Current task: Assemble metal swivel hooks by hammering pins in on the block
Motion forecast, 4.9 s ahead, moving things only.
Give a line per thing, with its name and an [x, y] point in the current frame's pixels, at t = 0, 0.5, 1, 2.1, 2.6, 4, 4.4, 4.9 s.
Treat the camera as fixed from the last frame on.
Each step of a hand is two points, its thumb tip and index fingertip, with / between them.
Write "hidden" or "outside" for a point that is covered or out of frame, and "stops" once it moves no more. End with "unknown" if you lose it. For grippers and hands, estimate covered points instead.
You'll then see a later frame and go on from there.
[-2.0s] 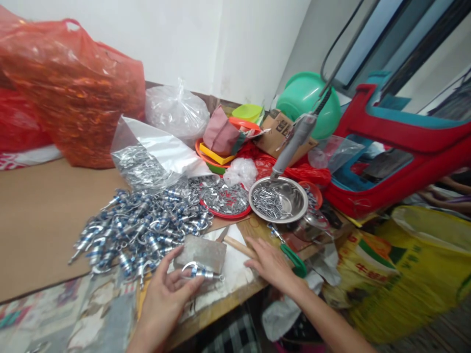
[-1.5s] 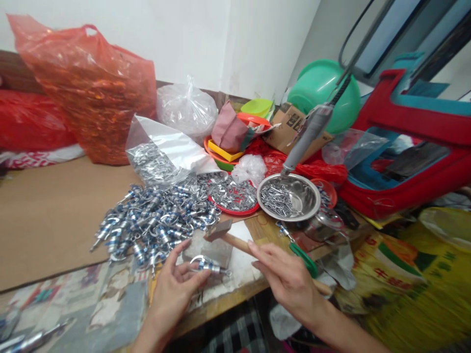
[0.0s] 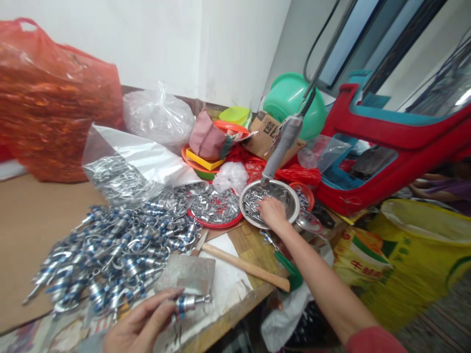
silver swivel hook with blue bands: [186, 303] [182, 305] [184, 303] [185, 316] [186, 319] [181, 320] [183, 307] [183, 304]
right hand: [255, 208]/[254, 210] [219, 208]/[216, 206] [205, 226]/[202, 224] [192, 305]/[185, 316] [195, 311]/[187, 326] [187, 330]/[176, 320] [218, 221]/[210, 219] [217, 213]/[215, 214]

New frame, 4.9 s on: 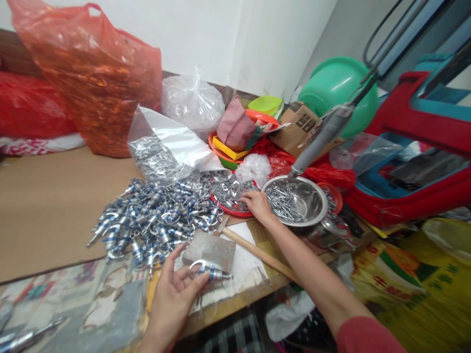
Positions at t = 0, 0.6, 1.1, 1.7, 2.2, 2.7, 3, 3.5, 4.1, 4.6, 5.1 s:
wooden-handled hammer: [256, 251] [256, 251] [256, 251] [252, 251] [257, 276] [267, 253] [261, 254] stops
silver swivel hook with blue bands: [209, 273] [209, 272] [205, 270] [209, 271] [210, 272] [209, 272] [214, 275] [210, 280] [213, 282] [211, 284] [209, 272]
left hand: [210, 270]/[186, 243] [208, 271]/[187, 245] [209, 273]/[188, 246] [209, 272]/[187, 245] [210, 271]/[186, 244] [210, 272]/[194, 250] [211, 277]/[209, 277] [206, 278]/[197, 255] [207, 282]/[211, 277] [208, 280]/[210, 281] [214, 274]/[196, 250]
right hand: [239, 200]/[237, 201] [214, 245]/[206, 242] [212, 260]/[201, 252] [252, 251]/[251, 241] [270, 278]/[247, 263] [268, 262]/[262, 244] [236, 248]/[232, 236] [217, 264]/[204, 268] [217, 291]/[210, 279] [228, 288]/[211, 289] [235, 216]/[229, 214]

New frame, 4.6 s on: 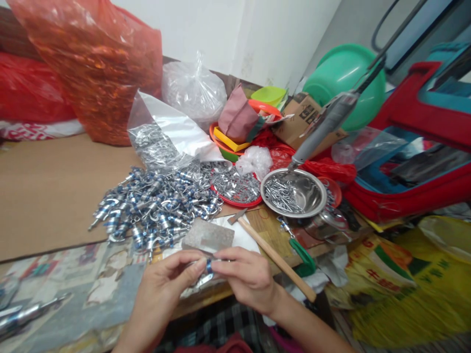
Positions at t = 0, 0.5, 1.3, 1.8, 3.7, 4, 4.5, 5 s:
silver swivel hook with blue bands: [208, 266] [207, 255] [205, 255] [204, 254] hidden hidden hidden hidden
silver swivel hook with blue bands: hidden hidden hidden hidden [109, 213] [94, 208] [203, 244] [199, 251]
left hand: [206, 262]/[208, 263] [212, 257]/[194, 235] [206, 256]/[184, 231] [206, 256]/[184, 230] [118, 212]/[119, 209] [113, 204]/[92, 187] [200, 251]/[201, 237] [199, 256]/[199, 242]
right hand: [225, 269]/[208, 269] [233, 205]/[227, 203] [212, 237]/[211, 241] [204, 241]/[200, 236] [238, 195]/[236, 189] [229, 189]/[228, 190] [216, 225]/[210, 226] [209, 250]/[197, 249]

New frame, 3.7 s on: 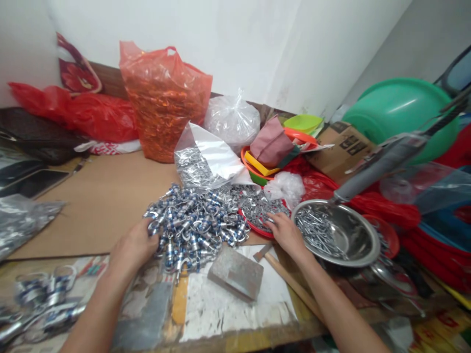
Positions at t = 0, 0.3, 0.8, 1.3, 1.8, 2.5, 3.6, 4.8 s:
silver swivel hook with blue bands: [153, 227] [146, 222] [233, 277] [232, 287] [235, 287] [234, 298] [237, 294] [231, 290]
left hand: [161, 226]/[160, 223] [161, 221]/[147, 202] [230, 285]/[231, 268] [230, 292]/[231, 275] [226, 281]/[229, 281] [231, 284]/[232, 285] [240, 299]/[227, 286] [239, 299]/[224, 286]
right hand: [268, 223]/[266, 216] [258, 214]/[257, 216] [249, 259]/[243, 259] [243, 290]/[232, 287] [248, 302]/[244, 288] [246, 308]/[235, 299] [278, 219]/[272, 215] [238, 281]/[230, 272]

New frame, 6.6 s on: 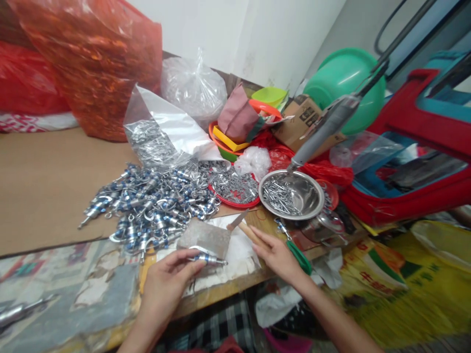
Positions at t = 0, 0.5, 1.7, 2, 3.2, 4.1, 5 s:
left hand: [204, 258]/[200, 251] [201, 258]/[200, 259] [194, 253]/[191, 238] [192, 252]/[194, 248] [206, 259]/[190, 236] [203, 260]/[186, 233] [203, 260]/[206, 251]
right hand: [253, 248]/[249, 229] [234, 193]/[234, 193] [202, 246]/[198, 242] [204, 258]/[202, 240] [241, 199]/[234, 196] [216, 234]/[210, 238] [241, 243]/[229, 242]

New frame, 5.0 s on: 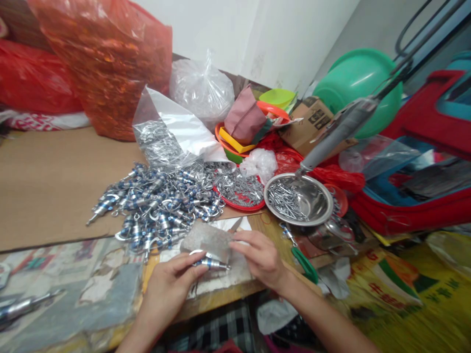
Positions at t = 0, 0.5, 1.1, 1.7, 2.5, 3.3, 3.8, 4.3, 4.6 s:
wooden-handled hammer: [266, 255] [261, 252] [260, 252] [261, 254] [261, 260] [253, 274] [261, 247] [267, 248] [267, 248]
left hand: [207, 263]/[210, 254] [208, 262]/[199, 235] [207, 263]/[197, 234] [207, 264]/[196, 234] [207, 263]/[194, 233] [207, 263]/[191, 232] [201, 262]/[202, 258] [198, 256]/[201, 246] [198, 255]/[200, 244]
right hand: [245, 247]/[233, 245] [260, 255]/[259, 243] [254, 244]/[248, 234] [215, 238]/[209, 240] [245, 245]/[236, 228] [257, 275]/[236, 257] [254, 245]/[248, 238] [246, 197]/[239, 196] [214, 234]/[207, 233]

